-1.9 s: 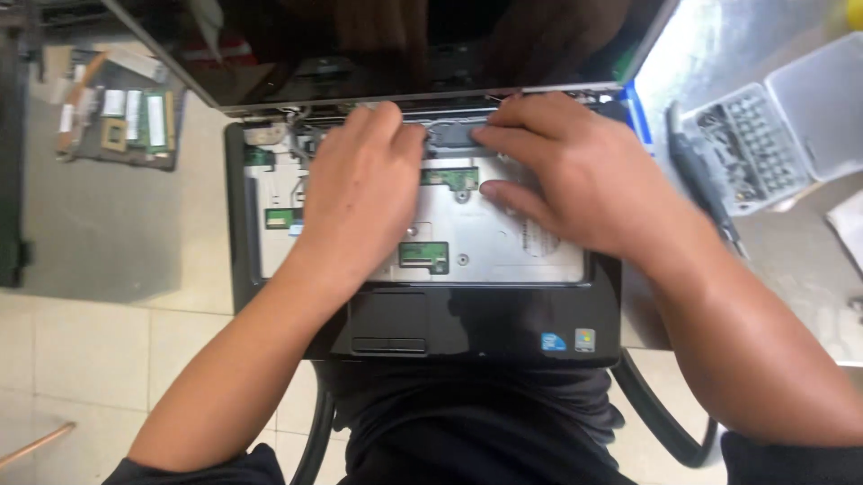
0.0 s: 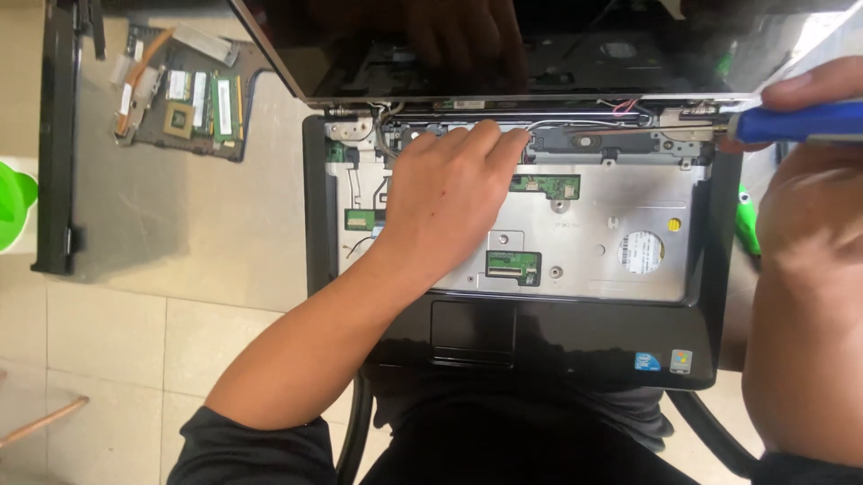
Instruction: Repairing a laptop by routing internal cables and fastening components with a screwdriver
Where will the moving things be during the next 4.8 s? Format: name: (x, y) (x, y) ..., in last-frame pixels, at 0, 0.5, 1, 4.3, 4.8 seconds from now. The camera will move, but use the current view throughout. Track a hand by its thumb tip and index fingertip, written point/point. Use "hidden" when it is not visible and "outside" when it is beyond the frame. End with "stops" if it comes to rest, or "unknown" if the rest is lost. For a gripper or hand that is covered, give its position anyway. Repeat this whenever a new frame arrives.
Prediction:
blue-handled screwdriver: (755, 125) (682, 141) (651, 84) (620, 90) (641, 98)
left hand: (464, 172)/(508, 148) (461, 166)/(503, 155) (464, 165)/(505, 155) (484, 159)/(518, 139) (512, 148)/(523, 154)
right hand: outside/(771, 98) (797, 141)/(694, 141) (687, 67)/(644, 61) (640, 87)/(631, 13) (647, 75)/(643, 4)

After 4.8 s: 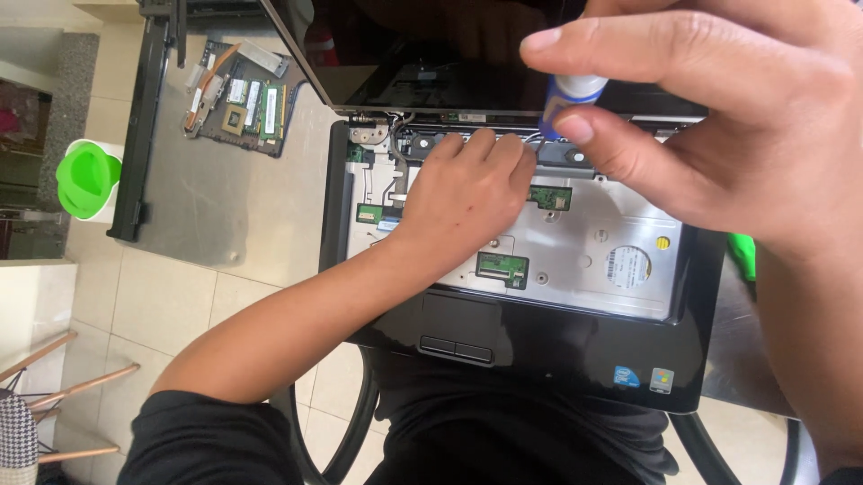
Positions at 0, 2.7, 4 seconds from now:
blue-handled screwdriver: (562, 105) (574, 79) (581, 78)
left hand: (503, 156)/(514, 163) (473, 175)/(516, 137) (513, 165)/(516, 147)
right hand: (577, 88)/(574, 29) (610, 47)/(641, 10) (632, 42)/(597, 18)

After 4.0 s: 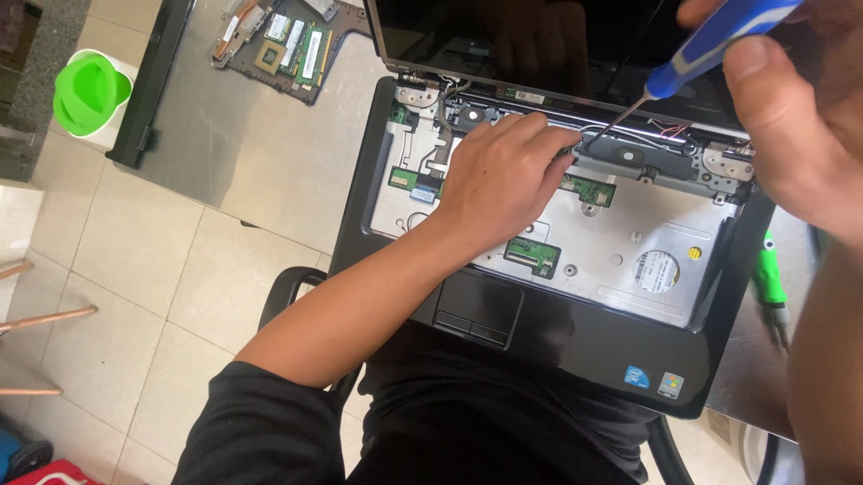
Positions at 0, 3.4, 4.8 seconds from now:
blue-handled screwdriver: (674, 73) hidden outside

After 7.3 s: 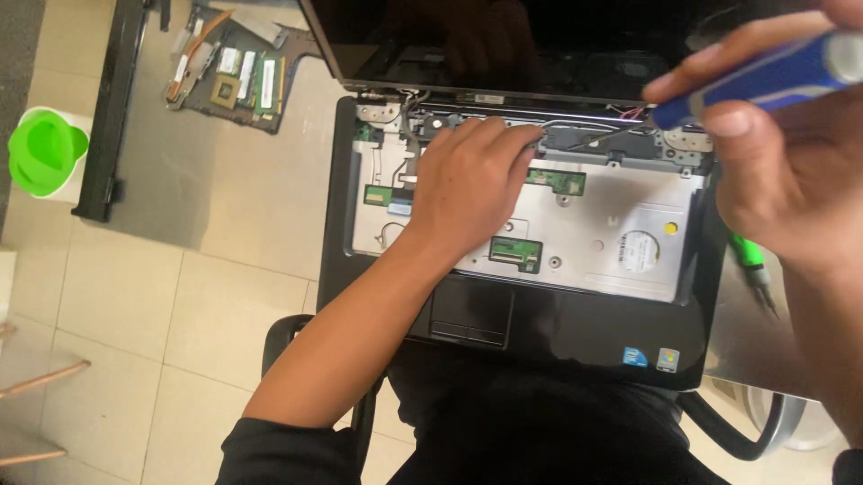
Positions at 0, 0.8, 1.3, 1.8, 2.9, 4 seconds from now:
blue-handled screwdriver: (708, 102) hidden hidden hidden (639, 198) (646, 174)
left hand: (526, 151)/(535, 132) (521, 150)/(531, 135) (523, 152)/(531, 145) (529, 162)/(540, 137) (502, 162)/(511, 184) (524, 175)/(511, 184)

